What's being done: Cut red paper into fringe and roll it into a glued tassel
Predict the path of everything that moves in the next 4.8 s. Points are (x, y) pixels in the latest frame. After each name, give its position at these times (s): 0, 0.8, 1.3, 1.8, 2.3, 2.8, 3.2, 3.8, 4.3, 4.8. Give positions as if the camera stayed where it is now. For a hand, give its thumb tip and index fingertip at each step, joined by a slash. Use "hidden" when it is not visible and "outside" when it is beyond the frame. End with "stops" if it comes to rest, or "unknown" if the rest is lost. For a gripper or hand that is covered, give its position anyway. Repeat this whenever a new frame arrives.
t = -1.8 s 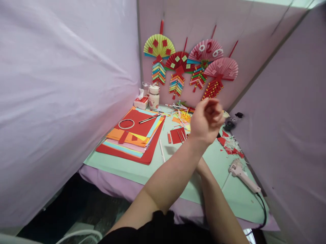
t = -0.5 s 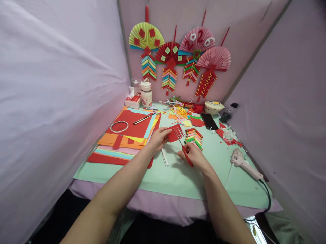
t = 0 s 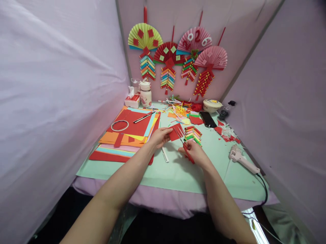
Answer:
small red fringed paper: (176, 132) (176, 132) (166, 123) (168, 126) (170, 126) (170, 127) (171, 127) (173, 128) stops
left hand: (174, 129)/(173, 130) (175, 130)/(175, 130) (165, 122)/(164, 124) (169, 124)/(168, 124) (170, 125)/(170, 126) (171, 126)/(171, 127) stops

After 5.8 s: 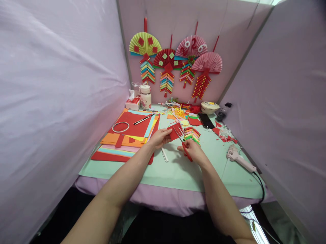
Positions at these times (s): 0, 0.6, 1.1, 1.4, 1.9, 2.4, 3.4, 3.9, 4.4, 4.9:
small red fringed paper: (175, 131) (172, 129) (171, 127) (172, 127) (172, 128) (172, 127) (175, 131) stops

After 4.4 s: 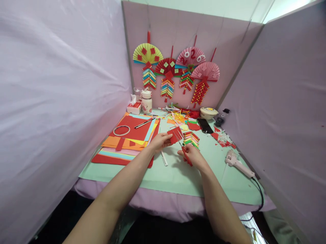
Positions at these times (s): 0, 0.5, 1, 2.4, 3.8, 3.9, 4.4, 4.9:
small red fringed paper: (175, 135) (174, 136) (169, 129) (172, 131) (175, 135) (175, 135) (176, 135) (171, 131)
left hand: (173, 135)/(173, 137) (174, 135)/(173, 137) (167, 129)/(167, 131) (170, 131)/(170, 134) (174, 135)/(175, 138) (174, 135)/(175, 138) (174, 136)/(175, 138) (171, 132)/(171, 133)

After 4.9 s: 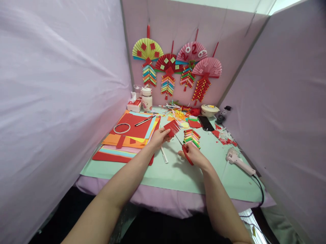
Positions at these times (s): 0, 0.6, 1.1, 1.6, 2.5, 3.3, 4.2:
small red fringed paper: (172, 128) (174, 130) (174, 130) (174, 130) (176, 132) stops
left hand: (171, 129)/(171, 131) (173, 131)/(173, 132) (173, 131)/(173, 134) (173, 131)/(172, 133) (174, 132)/(174, 135) (174, 133)/(173, 135) (175, 135)/(175, 136)

